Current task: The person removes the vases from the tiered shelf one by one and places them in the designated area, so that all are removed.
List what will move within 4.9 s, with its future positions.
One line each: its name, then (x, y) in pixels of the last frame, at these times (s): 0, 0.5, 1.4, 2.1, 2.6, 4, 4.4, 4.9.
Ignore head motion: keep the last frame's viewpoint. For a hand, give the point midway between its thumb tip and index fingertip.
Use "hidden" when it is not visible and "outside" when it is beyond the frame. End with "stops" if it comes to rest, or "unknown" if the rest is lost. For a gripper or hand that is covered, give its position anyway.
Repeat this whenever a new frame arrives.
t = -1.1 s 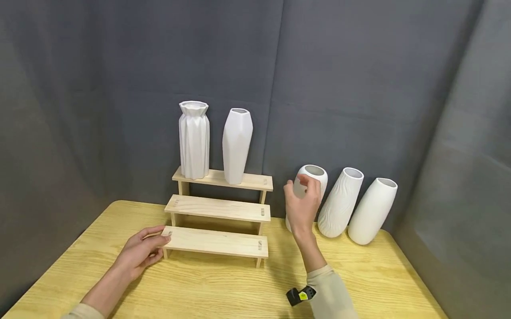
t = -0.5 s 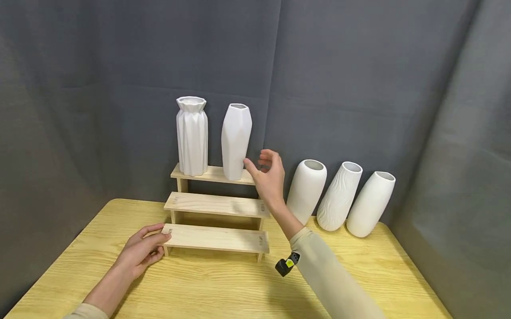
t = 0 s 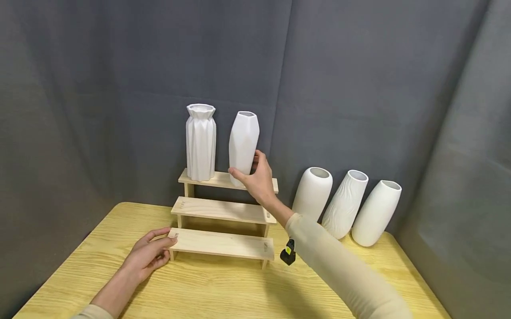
white faceted geometric vase: (243, 148) (243, 149) (244, 149) (260, 158) (275, 167) (332, 219) (351, 226) (368, 227)
right hand: (243, 159) (243, 158) (243, 160) (259, 166) (272, 175) (323, 223) (341, 229) (356, 230)

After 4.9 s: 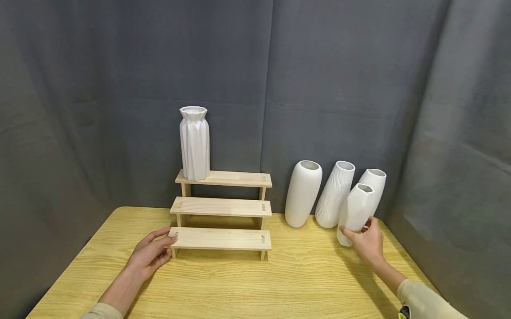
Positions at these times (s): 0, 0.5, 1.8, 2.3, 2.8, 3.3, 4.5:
left hand: (179, 228) (179, 228) (180, 228) (180, 227) (178, 227) (178, 217) (184, 218)
right hand: (347, 218) (351, 220) (353, 234) (348, 233) (334, 222) (318, 210) (247, 185)

